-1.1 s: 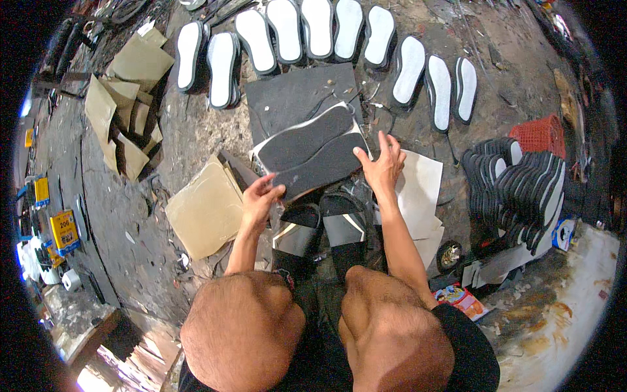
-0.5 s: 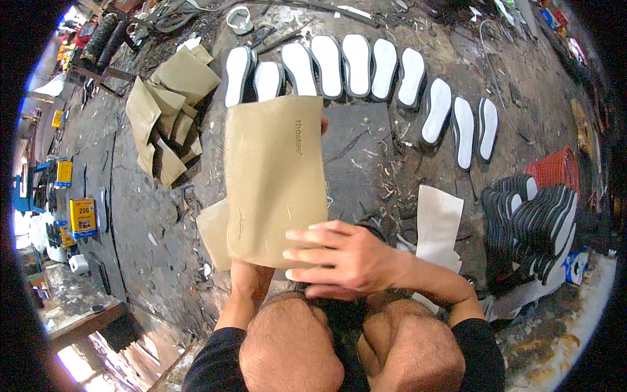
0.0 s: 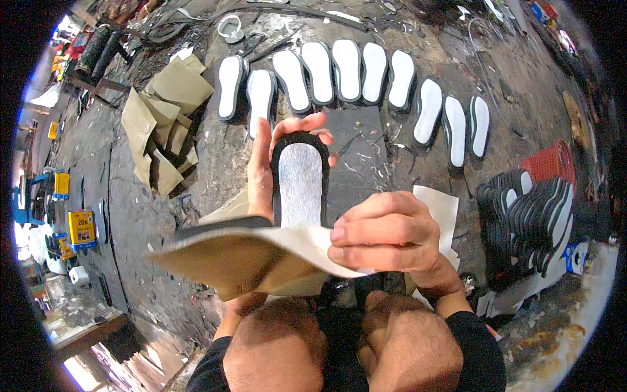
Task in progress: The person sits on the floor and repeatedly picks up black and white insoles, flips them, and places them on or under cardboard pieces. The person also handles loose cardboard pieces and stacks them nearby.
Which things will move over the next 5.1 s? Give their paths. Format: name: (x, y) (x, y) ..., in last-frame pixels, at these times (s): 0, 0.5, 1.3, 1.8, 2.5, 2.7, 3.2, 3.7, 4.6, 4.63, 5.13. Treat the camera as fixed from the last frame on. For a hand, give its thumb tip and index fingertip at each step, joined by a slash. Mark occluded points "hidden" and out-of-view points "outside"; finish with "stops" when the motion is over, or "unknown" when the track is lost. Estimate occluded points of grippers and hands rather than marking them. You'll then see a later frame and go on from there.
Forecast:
tan cardboard sheet with black insoles attached: (265, 253) (270, 221) (324, 202) (330, 218) (321, 229) (293, 224) (250, 204) (142, 113) (138, 125) stops
stack of tan cardboard sheets: (231, 209) (231, 209) (231, 209) (231, 209) (231, 209) (231, 209) (231, 209) (231, 209) (206, 272) (207, 271) (209, 257)
left hand: (253, 124)/(296, 119) (267, 127)/(324, 99) (258, 171)/(248, 120) (290, 203)/(289, 164) (284, 204)/(284, 189) (234, 210)/(242, 198) (162, 215)/(174, 210) (172, 184)/(172, 182) (228, 251)/(223, 232) (227, 251)/(226, 233) (225, 247)/(217, 230)
right hand: (334, 252)/(337, 250) (336, 195)/(344, 181) (319, 203)/(329, 149) (328, 196)/(327, 174) (296, 191)/(293, 181) (272, 207)/(256, 185) (316, 177)/(304, 134) (399, 170)/(402, 138) (244, 272)/(251, 251) (244, 270)/(252, 249) (255, 259)/(254, 250)

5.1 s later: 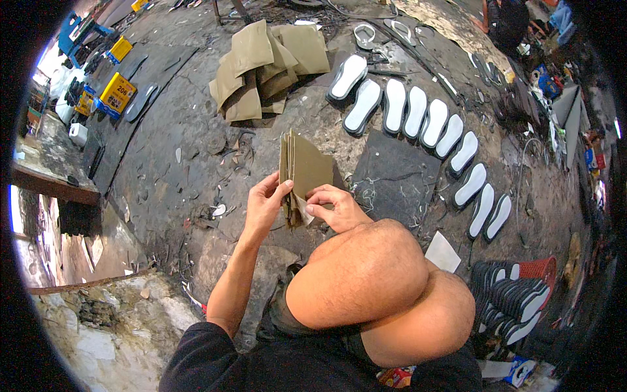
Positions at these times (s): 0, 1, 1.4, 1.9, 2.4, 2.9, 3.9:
stack of tan cardboard sheets: (302, 176) (278, 185) (294, 190) stops
white-faced cardboard sheet: (312, 191) (358, 194) (392, 209) (392, 206) (398, 205) stops
stack of black and white insoles: (347, 77) (347, 77) (347, 77) (344, 75) (327, 119) (303, 141) (300, 141)
black and white insole: hidden hidden hidden hidden hidden (326, 120) (410, 284)
small stack of black and white insoles: hidden hidden hidden hidden (379, 100) (379, 100) (384, 142)
left hand: (293, 185)/(289, 170) (239, 196)/(237, 185) (283, 150)/(276, 132) (328, 98)/(313, 70) (327, 147)/(305, 111) (297, 165)/(286, 144) (339, 162)/(323, 137)
right hand: (308, 210)/(309, 203) (402, 216)/(399, 218) (432, 235)/(431, 229) (419, 203)/(430, 187) (318, 136)/(319, 110) (320, 127)/(323, 111) (374, 316)/(383, 306)

